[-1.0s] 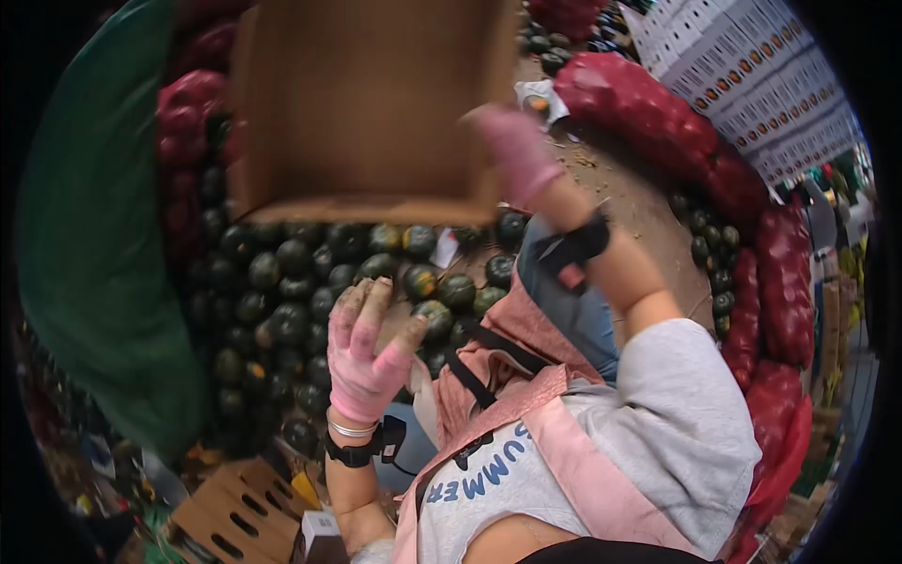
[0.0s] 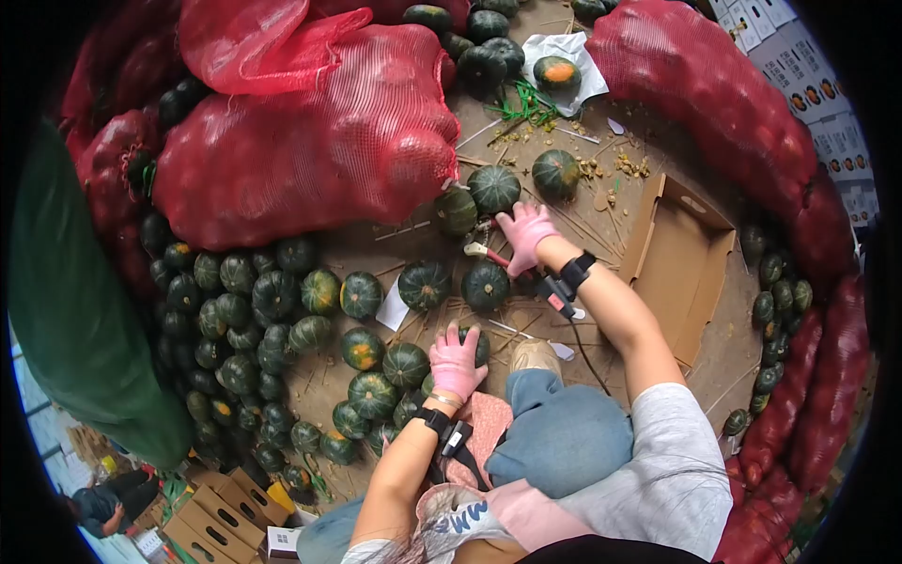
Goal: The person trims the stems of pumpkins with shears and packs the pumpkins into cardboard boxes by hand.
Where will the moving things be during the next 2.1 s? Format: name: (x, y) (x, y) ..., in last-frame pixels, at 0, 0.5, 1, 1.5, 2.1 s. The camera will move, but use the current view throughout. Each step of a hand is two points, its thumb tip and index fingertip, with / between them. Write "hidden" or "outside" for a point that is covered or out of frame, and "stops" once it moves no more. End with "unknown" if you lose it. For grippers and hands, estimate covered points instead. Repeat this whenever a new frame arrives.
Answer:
red-handled shears: (486, 251) (495, 241) (551, 221) (500, 257) (500, 257)
small dark green pumpkin: (467, 345) (420, 320) (402, 301) hidden hidden
left hand: (483, 368)/(474, 327) (438, 340)/(415, 302) (430, 300)/(398, 271) (444, 248)/(411, 226) (453, 248)/(432, 225)
right hand: (516, 273)/(505, 213) (520, 257)/(522, 227) (566, 242)/(573, 215) (532, 259)/(516, 220) (435, 25)/(401, 20)

